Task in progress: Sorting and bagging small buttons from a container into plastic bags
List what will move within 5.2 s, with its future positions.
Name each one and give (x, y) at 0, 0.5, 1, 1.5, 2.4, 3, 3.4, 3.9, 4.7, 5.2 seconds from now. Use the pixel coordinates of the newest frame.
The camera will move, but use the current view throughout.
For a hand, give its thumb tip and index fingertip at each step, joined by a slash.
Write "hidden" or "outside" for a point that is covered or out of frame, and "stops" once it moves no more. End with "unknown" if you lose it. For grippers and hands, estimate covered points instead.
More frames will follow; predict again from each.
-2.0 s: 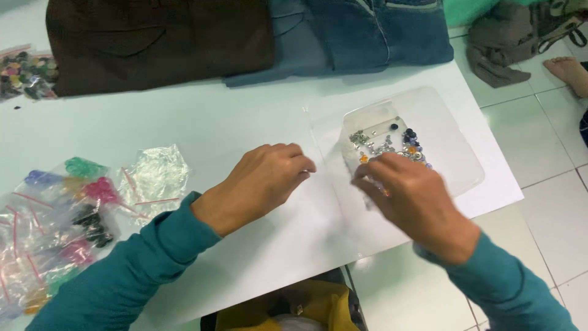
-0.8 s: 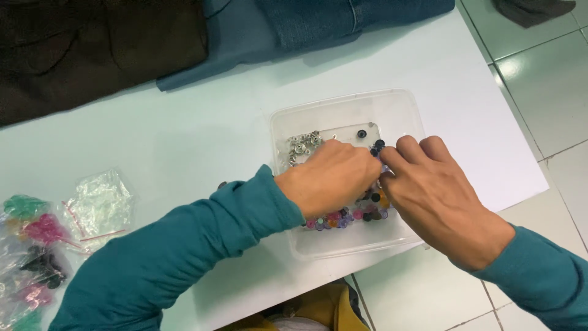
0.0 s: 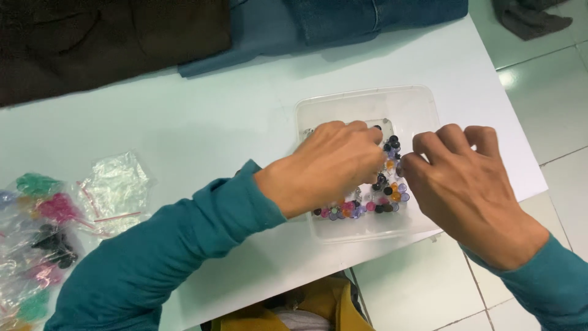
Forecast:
metal jeans button: hidden hidden (250, 228) (236, 232) stops
metal jeans button: hidden (290, 253) (255, 230) stops
left hand: (362, 167)/(349, 174) (253, 245)/(250, 237) (254, 224)/(243, 226) (242, 196)/(245, 196) (255, 227)/(244, 211) (344, 166)/(352, 167) (338, 157)/(341, 163) (329, 145)/(337, 163) (330, 151)/(349, 152) (373, 198)/(363, 213)
right hand: (421, 163)/(424, 177) (283, 255)/(292, 260) (265, 224)/(262, 233) (312, 205)/(310, 201) (401, 187)/(404, 180) (388, 167)/(382, 162) (390, 168)/(383, 163) (378, 160)/(387, 172) (381, 150)/(382, 149) (384, 143)/(387, 141)

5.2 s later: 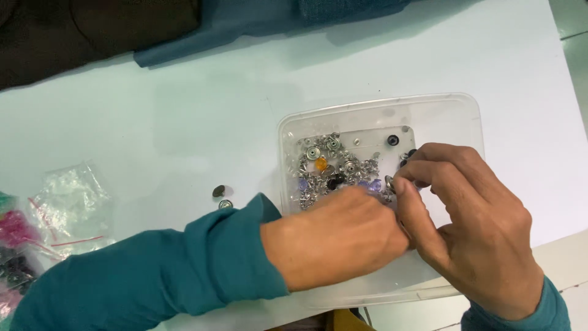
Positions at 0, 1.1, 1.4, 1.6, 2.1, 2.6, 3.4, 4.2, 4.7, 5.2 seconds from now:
metal jeans button: hidden (222, 322) (228, 297) (223, 275) hidden hidden hidden hidden hidden hidden
metal jeans button: (390, 184) (302, 303) (246, 290) (244, 265) hidden hidden hidden (245, 262) stops
left hand: (382, 231)/(368, 252) (210, 325)/(212, 312) (222, 298)/(220, 289) (220, 274)/(215, 265) (301, 235)/(308, 219) (324, 182)/(338, 184) (337, 177)/(344, 168) (333, 164)/(347, 157) (311, 167)/(332, 166) (322, 157)/(330, 177)
right hand: (404, 179)/(408, 175) outside/(291, 320) (244, 320)/(230, 306) (250, 298)/(227, 282) (429, 258)/(406, 223) (408, 239)/(339, 227) (399, 236)/(345, 236) (378, 172)/(369, 182) (373, 155)/(353, 140) (373, 152)/(353, 139)

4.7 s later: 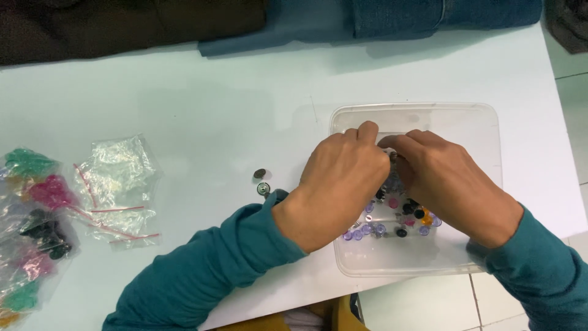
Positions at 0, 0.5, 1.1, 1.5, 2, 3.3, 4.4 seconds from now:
clear plastic container: (416, 188) (416, 188) (398, 206) (354, 217) (377, 199) stops
metal jeans button: hidden hidden (347, 160) (266, 196) (266, 222) stops
left hand: (341, 166)/(361, 167) (351, 159)/(357, 178) (272, 184)/(270, 171) (239, 170)/(241, 180) (243, 169)/(258, 156) (330, 137)/(329, 149) (366, 164)/(365, 167)
right hand: (399, 160)/(381, 146) (398, 157)/(381, 145) (345, 189)/(340, 165) (249, 223)/(246, 210) (331, 198)/(319, 173) (382, 150)/(372, 150) (405, 122)/(402, 115)

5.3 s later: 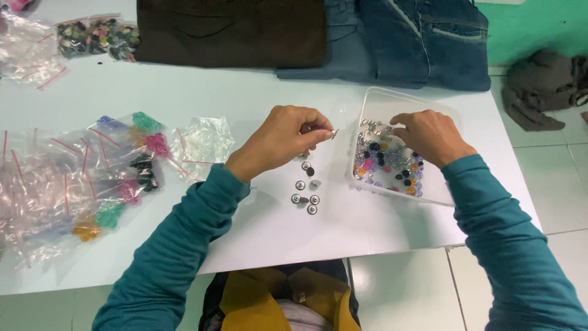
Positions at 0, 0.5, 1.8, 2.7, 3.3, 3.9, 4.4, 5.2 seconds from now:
small clear zip bag: hidden hidden (211, 143) (253, 129) (265, 131) (271, 129) (267, 131) (265, 132)
metal jeans button: (334, 133) (289, 143) stops
left hand: (324, 136)/(328, 133) (285, 145)/(287, 145) (169, 86)/(177, 77) (268, 136)/(258, 102) (270, 129)/(263, 129) (271, 131)/(261, 123) (286, 137)/(269, 95) (284, 140)/(272, 103)
right hand: (399, 127)/(398, 126) (395, 122)/(394, 122) (219, 158)/(220, 154) (282, 129)/(277, 130) (273, 142)/(276, 129) (276, 137)/(281, 132) (277, 138)/(279, 134) (273, 141)/(270, 119)

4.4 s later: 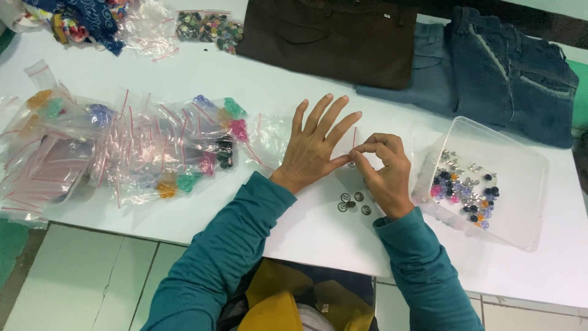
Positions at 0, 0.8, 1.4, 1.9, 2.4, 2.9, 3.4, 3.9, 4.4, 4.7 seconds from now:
small clear zip bag: (345, 143) (344, 145) (340, 139) (342, 145) (343, 147) (328, 125) (344, 143) (346, 148) (339, 137) (334, 127)
metal jeans button: (363, 169) (363, 169) (363, 169) (363, 169) (363, 169) (365, 167) (375, 148) (366, 149) hidden hidden
metal jeans button: (352, 164) (353, 163) (353, 163) (365, 141) (335, 151) (325, 151) hidden hidden hidden hidden
left hand: (360, 153)/(361, 112) (357, 155)/(359, 120) (359, 152)/(351, 114) (358, 157)/(353, 123) (360, 160)/(356, 125) (341, 125)/(331, 99) (361, 157)/(354, 122) (364, 162)/(358, 127) (357, 150)/(348, 115) (352, 138)/(341, 109)
right hand: (353, 152)/(356, 149) (351, 154)/(353, 133) (353, 162)/(355, 159) (368, 142)/(367, 137) (367, 143)/(363, 137) (365, 172)/(362, 163) (374, 149)/(372, 142) (372, 149)/(368, 140) (368, 160)/(366, 150) (368, 184)/(362, 175)

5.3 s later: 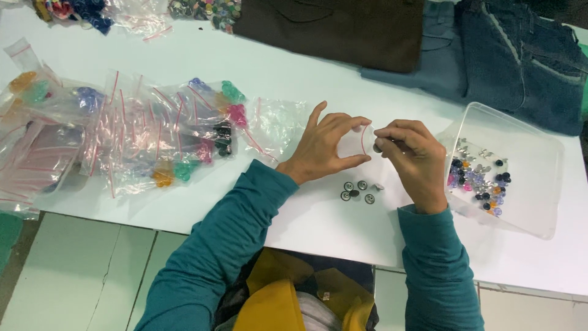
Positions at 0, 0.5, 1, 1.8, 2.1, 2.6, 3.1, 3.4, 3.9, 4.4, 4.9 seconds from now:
small clear zip bag: (355, 143) (351, 139) (347, 127) (336, 106) (342, 115) (351, 130) (360, 147) (359, 148) (356, 141) (337, 104) (351, 127)
metal jeans button: (362, 185) (362, 185) (362, 185) (362, 185) (360, 180) (361, 179) (383, 144) (384, 143) hidden hidden hidden
metal jeans button: (348, 186) (348, 186) (348, 186) (348, 186) (348, 186) (348, 186) (348, 186) (348, 186) (348, 186) (348, 186) (360, 172)
left hand: (369, 159)/(368, 120) (369, 155)/(367, 117) (364, 143)/(359, 105) (352, 120)/(343, 84) (359, 130)/(350, 93) (367, 146)/(363, 109) (376, 164)/(376, 126) (376, 167)/(376, 128) (373, 158)/(371, 120) (351, 115)/(343, 83) (367, 145)/(362, 105)
right hand: (378, 141)/(379, 131) (375, 140)/(374, 131) (370, 171)/(364, 167) (377, 189)/(369, 173) (361, 184)/(357, 179) (363, 180)/(359, 175) (386, 145)/(383, 141) (382, 145)/(379, 137) (384, 143)/(377, 136) (355, 206)/(337, 185) (365, 176)/(358, 171)

